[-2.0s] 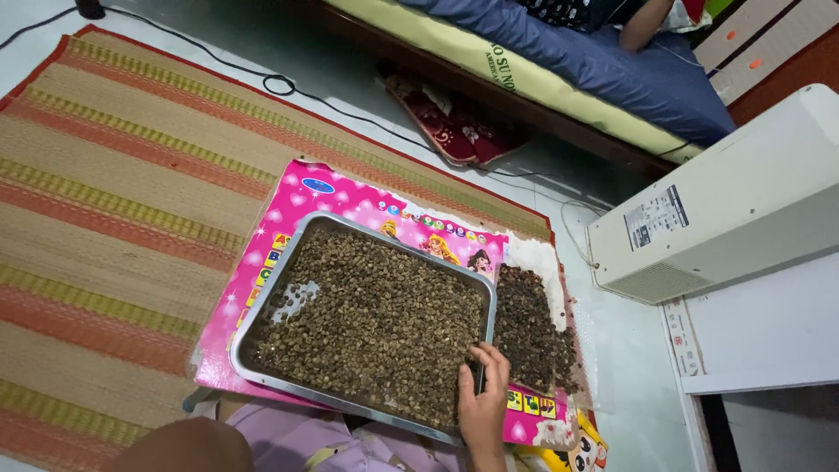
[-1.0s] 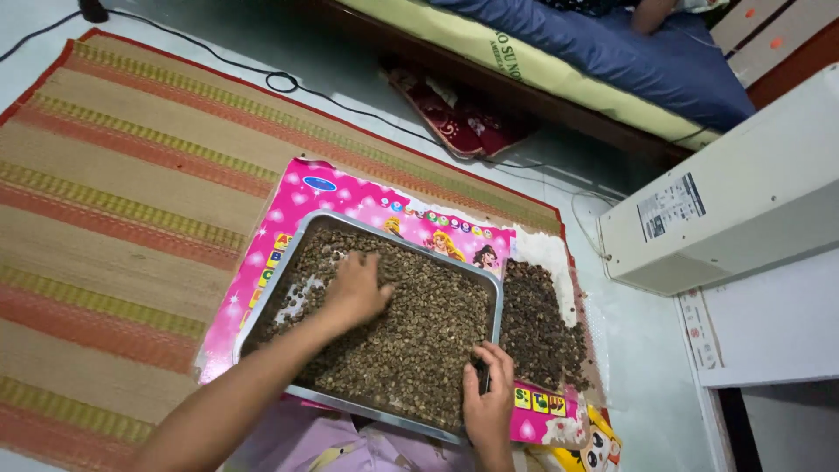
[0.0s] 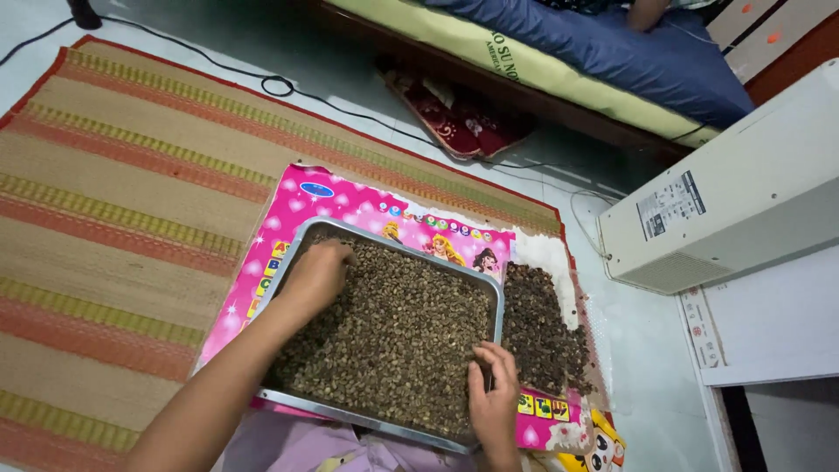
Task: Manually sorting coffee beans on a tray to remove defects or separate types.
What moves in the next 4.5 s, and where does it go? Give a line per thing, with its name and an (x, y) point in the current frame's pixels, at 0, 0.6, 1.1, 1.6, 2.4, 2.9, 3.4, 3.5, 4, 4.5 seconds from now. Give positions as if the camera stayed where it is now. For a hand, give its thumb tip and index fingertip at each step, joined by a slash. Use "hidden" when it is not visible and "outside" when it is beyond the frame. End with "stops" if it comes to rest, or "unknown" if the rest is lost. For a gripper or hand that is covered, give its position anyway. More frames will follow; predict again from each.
left hand: (336, 271)/(350, 267) (360, 281)/(362, 276) (312, 306)/(326, 301) (284, 287)/(338, 283) (303, 297)/(341, 286) (286, 293)/(335, 284) (286, 295)/(340, 292) (289, 294)/(342, 293) (302, 300)/(347, 296) (292, 301)/(349, 301)
right hand: (472, 368)/(473, 352) (470, 369)/(469, 355) (398, 318)/(387, 310) (390, 319)/(388, 310) (386, 323)/(385, 315) (324, 327)/(318, 316) (333, 332)/(327, 323) (333, 332)/(329, 325) (338, 322)/(330, 307) (331, 333)/(339, 329)

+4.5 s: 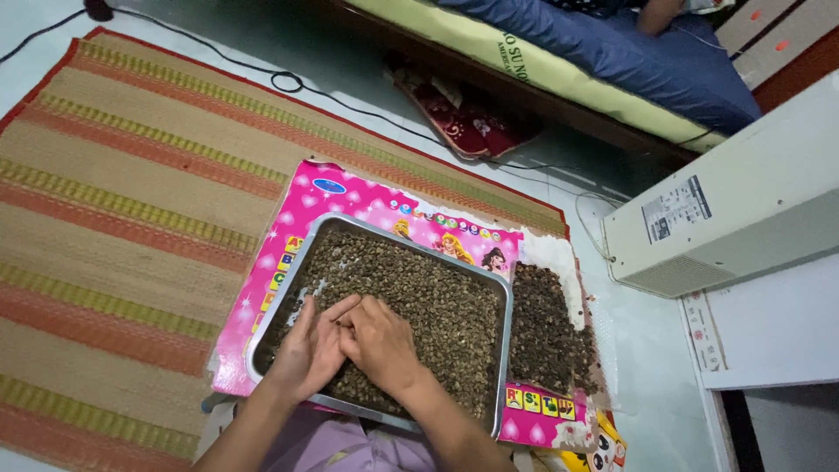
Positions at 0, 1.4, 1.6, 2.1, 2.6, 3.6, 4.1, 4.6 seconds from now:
left hand: (308, 297)/(363, 298) (417, 362)/(421, 329) (393, 358)/(401, 325) (307, 338)/(312, 311) (374, 309)/(382, 305) (265, 348)/(265, 334) (294, 306)/(309, 291) (296, 298)/(298, 291)
right hand: (345, 330)/(353, 326) (405, 327)/(384, 319) (486, 324)/(469, 308) (468, 340)/(460, 327) (451, 331)/(447, 323) (461, 335)/(463, 327) (479, 357)/(475, 357) (575, 354)/(569, 345)

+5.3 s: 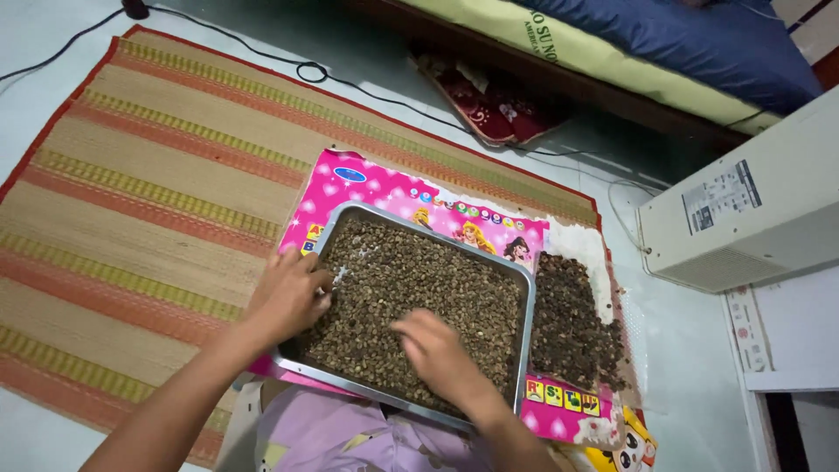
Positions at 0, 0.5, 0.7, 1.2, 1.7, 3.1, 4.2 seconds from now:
left hand: (331, 295)/(330, 281) (308, 309)/(308, 305) (325, 312)/(330, 302) (421, 363)/(443, 346) (338, 316)/(344, 308) (335, 281)/(350, 285) (375, 264)/(372, 266)
right hand: (407, 338)/(390, 326) (409, 321)/(397, 314) (449, 336)/(438, 324) (483, 379)/(473, 364) (494, 384)/(486, 370) (411, 284)/(411, 284) (467, 319)/(457, 309)

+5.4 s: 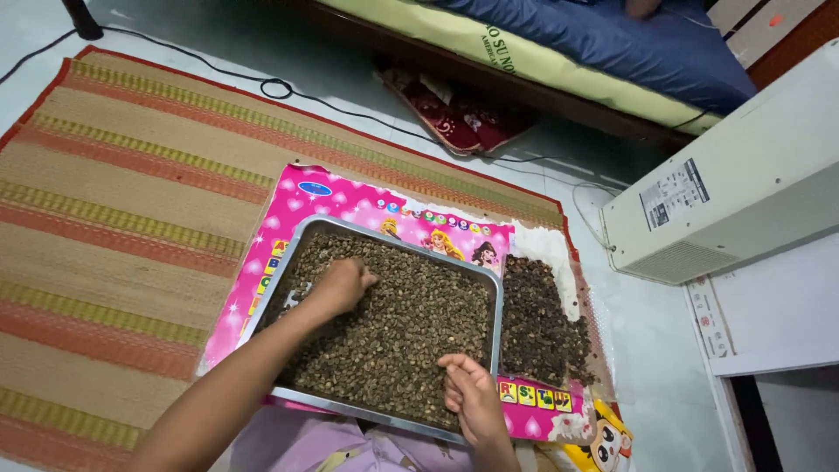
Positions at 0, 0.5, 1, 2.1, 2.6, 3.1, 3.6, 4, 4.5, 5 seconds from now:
left hand: (376, 276)/(364, 286) (354, 313)/(365, 311) (369, 319)/(383, 306) (317, 291)/(387, 292) (312, 317)/(317, 290) (285, 336)/(292, 315) (327, 376)/(336, 355) (322, 351)/(327, 346) (318, 331)/(329, 321) (325, 330)/(335, 322)
right hand: (450, 369)/(441, 362) (406, 336)/(384, 329) (411, 333)/(393, 325) (350, 349)/(349, 333) (447, 365)/(442, 350) (523, 328)/(529, 312) (423, 361)/(418, 344) (435, 378)/(428, 365) (388, 389)/(374, 383) (432, 356)/(433, 346)

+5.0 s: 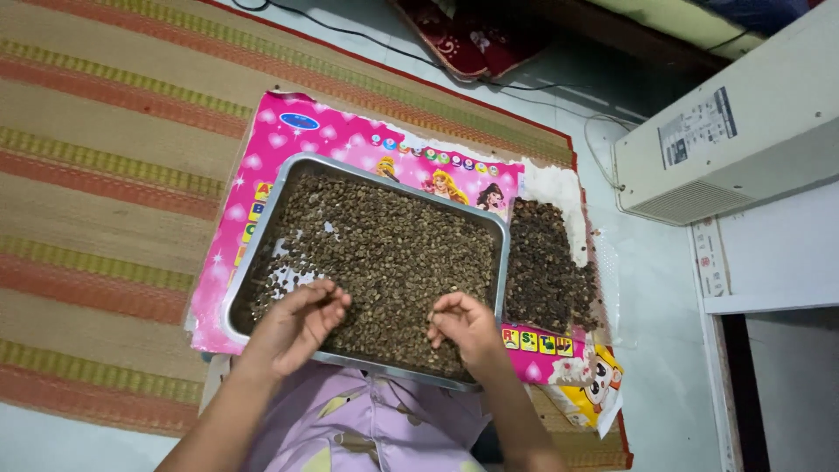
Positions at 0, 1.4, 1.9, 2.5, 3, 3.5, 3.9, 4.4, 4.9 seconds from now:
left hand: (322, 292)/(333, 283) (282, 325)/(274, 289) (349, 351)/(351, 275) (307, 292)/(319, 258) (361, 359)/(359, 282) (353, 273)/(360, 228) (303, 325)/(291, 273) (371, 246)/(377, 235) (342, 240)/(344, 236)
right hand: (437, 317)/(438, 307) (533, 292)/(546, 264) (422, 353)/(437, 280) (448, 322)/(459, 272) (404, 363)/(411, 301) (440, 286)/(452, 240) (482, 343)/(484, 307) (439, 248)/(429, 238) (436, 250)/(429, 240)

